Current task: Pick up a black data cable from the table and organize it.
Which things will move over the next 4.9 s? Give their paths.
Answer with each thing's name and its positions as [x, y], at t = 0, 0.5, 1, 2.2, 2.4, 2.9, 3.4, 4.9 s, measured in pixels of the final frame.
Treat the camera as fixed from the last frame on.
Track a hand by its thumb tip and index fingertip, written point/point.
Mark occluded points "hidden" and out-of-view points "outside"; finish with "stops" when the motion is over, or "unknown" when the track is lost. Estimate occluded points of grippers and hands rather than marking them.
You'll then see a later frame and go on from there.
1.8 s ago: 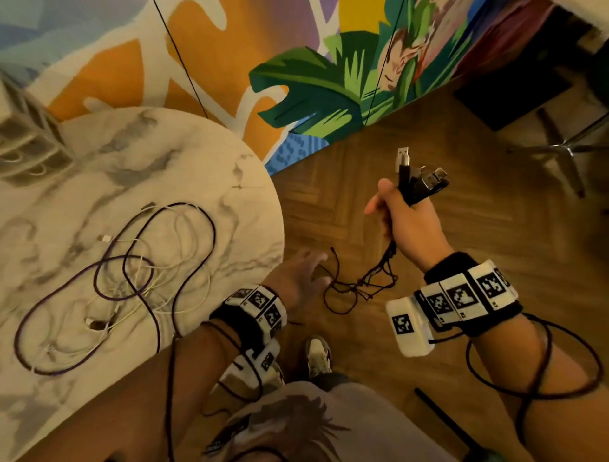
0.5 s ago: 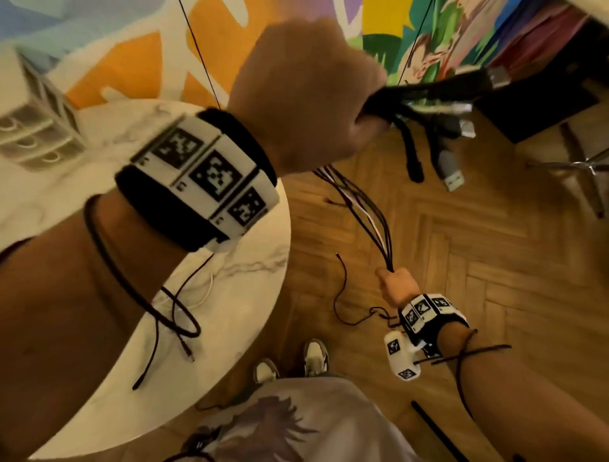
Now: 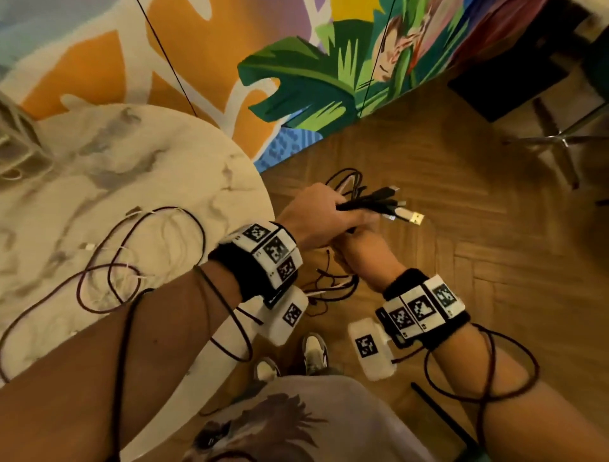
bundle of data cables: [360, 203] [374, 129] [356, 154] [395, 180] [376, 180] [320, 274] [305, 238] [235, 267]
black data cable: [195, 229] [195, 229] [195, 229] [195, 229] [195, 229] [195, 229] [195, 229] [108, 234]
left hand: [378, 216]/[345, 232] [388, 130]/[374, 145] [362, 160]/[359, 168] [368, 199]/[368, 186] [363, 218]/[367, 193] [353, 203]/[338, 171] [301, 243]/[294, 217] [191, 275]/[203, 253]
right hand: [327, 231]/[330, 235] [344, 248]/[359, 256] [321, 252]/[333, 223] [338, 185]/[314, 180] [331, 177]/[304, 212] [290, 233]/[280, 238] [286, 274]/[286, 281] [199, 270]/[201, 300]

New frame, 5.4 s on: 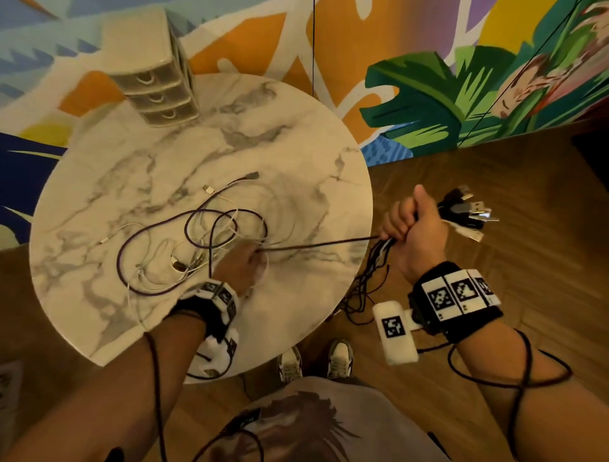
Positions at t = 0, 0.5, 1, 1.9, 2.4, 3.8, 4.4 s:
bundle of data cables: [433, 217] [360, 219] [392, 206] [387, 214] [428, 209] [542, 215] [585, 182]
black data cable: [295, 247] [228, 241] [275, 225] [292, 255] [355, 188] hidden hidden
left hand: [262, 252]/[263, 258] [325, 241]/[321, 244] [261, 233]/[259, 233] [230, 266]/[229, 267] [347, 211]/[333, 227] [569, 217]/[539, 226] outside/[600, 171]
right hand: [415, 185]/[411, 222] [327, 214]/[322, 250] [368, 188]/[336, 199] [361, 202]/[336, 227] [406, 189]/[369, 212] [415, 249]/[436, 267] [427, 277]/[429, 292]

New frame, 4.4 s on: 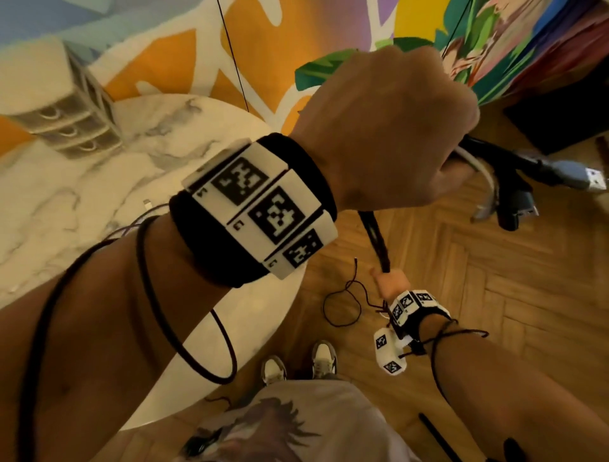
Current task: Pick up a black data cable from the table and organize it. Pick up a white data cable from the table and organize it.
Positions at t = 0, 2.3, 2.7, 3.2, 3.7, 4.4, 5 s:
bundle of data cables: [466, 157] [324, 247] [306, 259] [280, 272] [286, 238] [290, 228] [278, 240]
white data cable: [166, 240] [166, 240] [176, 279] [169, 287] [205, 252] [221, 229] [229, 259]
left hand: [479, 142]/[425, 152] [299, 222]/[293, 224] [192, 314]/[173, 327] [232, 314]/[219, 322] [185, 316]/[183, 294] [231, 235]/[234, 245] [231, 217]/[232, 219]
right hand: [372, 267]/[376, 281] [297, 251]/[307, 276] [278, 259]/[294, 292] [251, 275]/[254, 313] [260, 239]/[267, 269] [252, 222]/[233, 234] [240, 231]/[233, 251]

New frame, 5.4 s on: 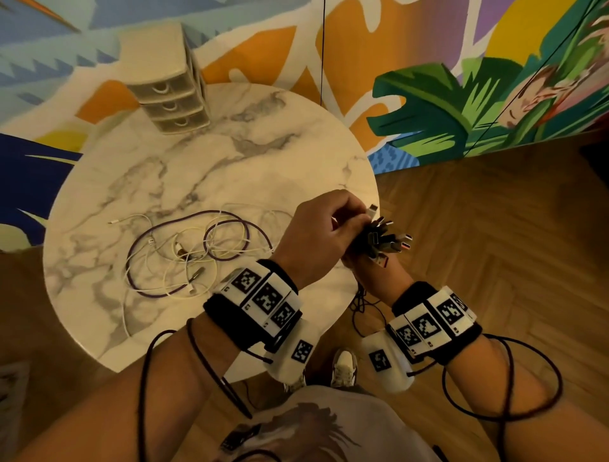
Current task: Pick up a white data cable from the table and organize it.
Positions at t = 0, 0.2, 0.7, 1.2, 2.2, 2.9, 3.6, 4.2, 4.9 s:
bundle of data cables: [378, 240] [386, 239] [428, 211] [358, 223] [354, 235] [397, 227] [441, 216] [583, 262] [570, 190]
white data cable: [285, 219] [275, 218] [311, 244] [242, 269] [307, 241] [291, 248] [386, 227] [455, 299] hidden
left hand: [365, 214]/[366, 216] [343, 226]/[355, 209] [248, 243]/[246, 249] [322, 235]/[318, 233] [313, 252]/[307, 249] [216, 263]/[216, 246] [378, 221]/[372, 239] [381, 313]/[368, 307] [553, 218]/[544, 232]
right hand: [342, 250]/[338, 255] [347, 221]/[344, 251] [414, 177]/[405, 218] [321, 214]/[318, 250] [320, 228]/[301, 245] [372, 208]/[352, 235] [417, 190]/[381, 212] [560, 224]/[513, 252] [442, 254]/[458, 270]

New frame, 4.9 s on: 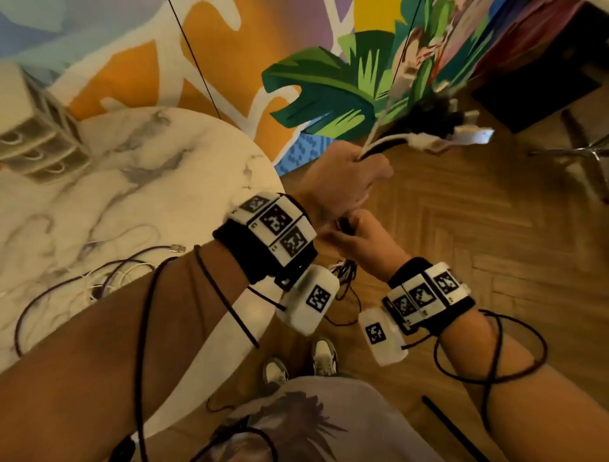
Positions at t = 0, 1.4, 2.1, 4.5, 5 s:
bundle of data cables: [385, 143] [367, 170] [373, 135] [349, 169] [317, 202]
white data cable: hidden [378, 173] [397, 151] [318, 255] hidden
left hand: [381, 171]/[361, 188] [381, 187]/[354, 199] [364, 138]/[352, 141] [334, 201]/[324, 216] [336, 192]/[332, 193]
right hand: [318, 230]/[334, 241] [331, 211]/[337, 218] [389, 244]/[393, 253] [321, 156]/[326, 194] unknown

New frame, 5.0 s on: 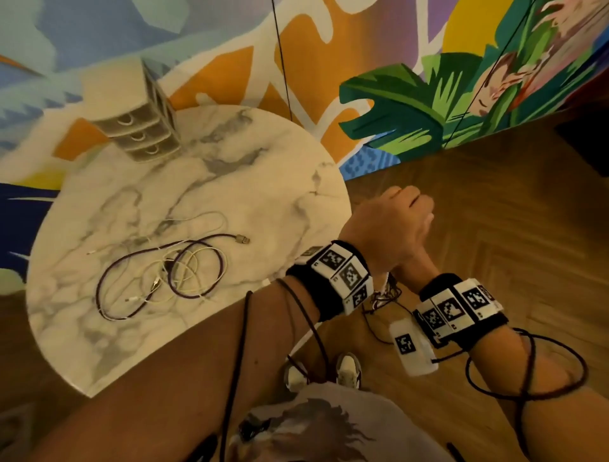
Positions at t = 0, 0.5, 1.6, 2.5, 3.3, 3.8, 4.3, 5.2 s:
bundle of data cables: [398, 222] [362, 243] [327, 254] [353, 236] [295, 223] [329, 210] [336, 199] [307, 219]
white data cable: [190, 267] [190, 267] [201, 280] [220, 276] [258, 254] [269, 264] [279, 238] [262, 246]
left hand: [424, 216]/[417, 217] [301, 223]/[295, 227] [309, 250]/[308, 250] [308, 260]/[309, 247] [249, 223]/[245, 230] [236, 278]/[224, 278] [288, 257]/[288, 247] [250, 256]/[255, 249]

